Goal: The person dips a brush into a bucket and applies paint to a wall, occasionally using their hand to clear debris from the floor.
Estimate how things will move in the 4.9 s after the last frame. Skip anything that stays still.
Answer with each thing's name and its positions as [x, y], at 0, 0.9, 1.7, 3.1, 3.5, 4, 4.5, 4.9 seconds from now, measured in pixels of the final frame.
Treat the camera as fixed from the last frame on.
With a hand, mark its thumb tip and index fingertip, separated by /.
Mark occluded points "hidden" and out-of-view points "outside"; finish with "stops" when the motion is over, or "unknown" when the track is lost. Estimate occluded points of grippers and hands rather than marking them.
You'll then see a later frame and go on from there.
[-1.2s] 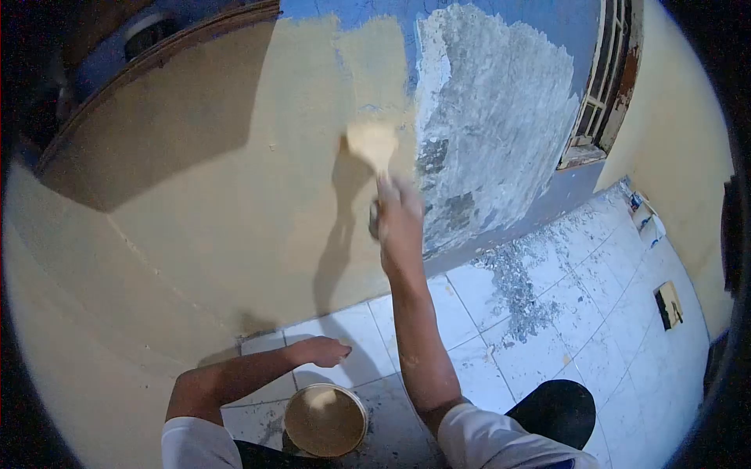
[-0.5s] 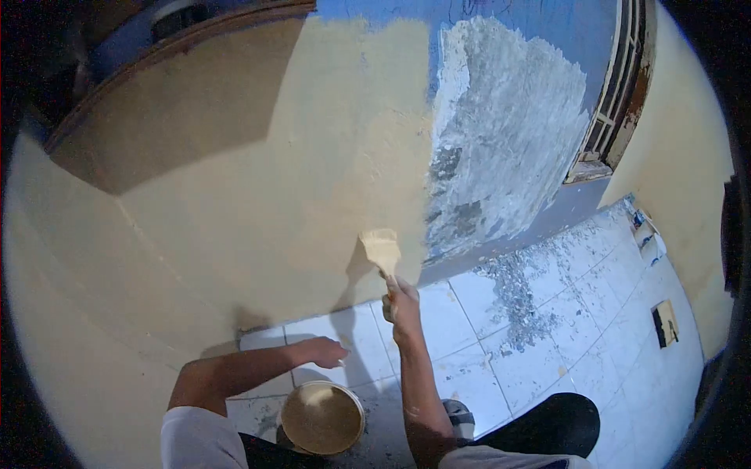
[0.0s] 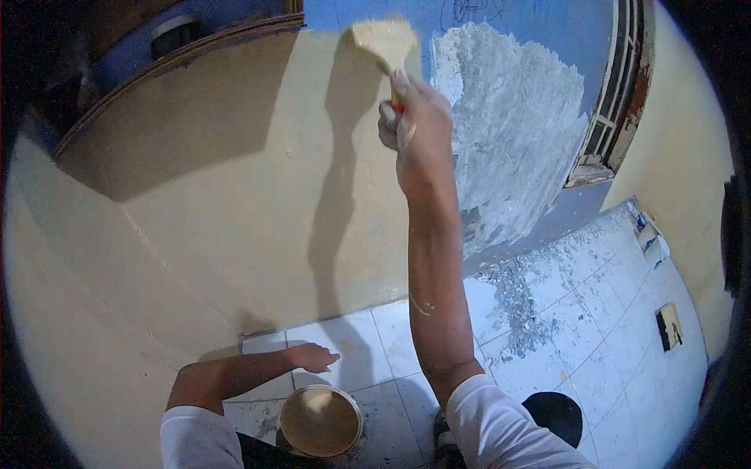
wide paintbrush: [390, 56] [362, 140] [402, 251] [430, 94] [408, 213] [410, 227] [413, 227] [409, 276]
right hand: [398, 81]/[386, 92] [369, 163]/[362, 160] [406, 267]/[400, 266] [438, 115]/[429, 125] [420, 237]/[418, 254] [418, 240]/[412, 254] [423, 250]/[417, 264] [414, 290]/[409, 295]

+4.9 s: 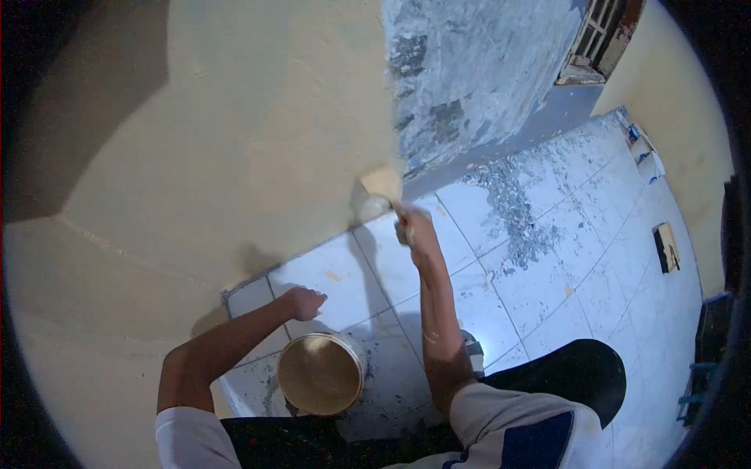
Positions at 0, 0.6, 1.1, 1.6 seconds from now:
wide paintbrush: [387, 190] [383, 90] [390, 207] [356, 122]
right hand: [396, 206]/[390, 213] [404, 121]/[387, 133] [397, 213]/[394, 219] [379, 155]/[372, 169]

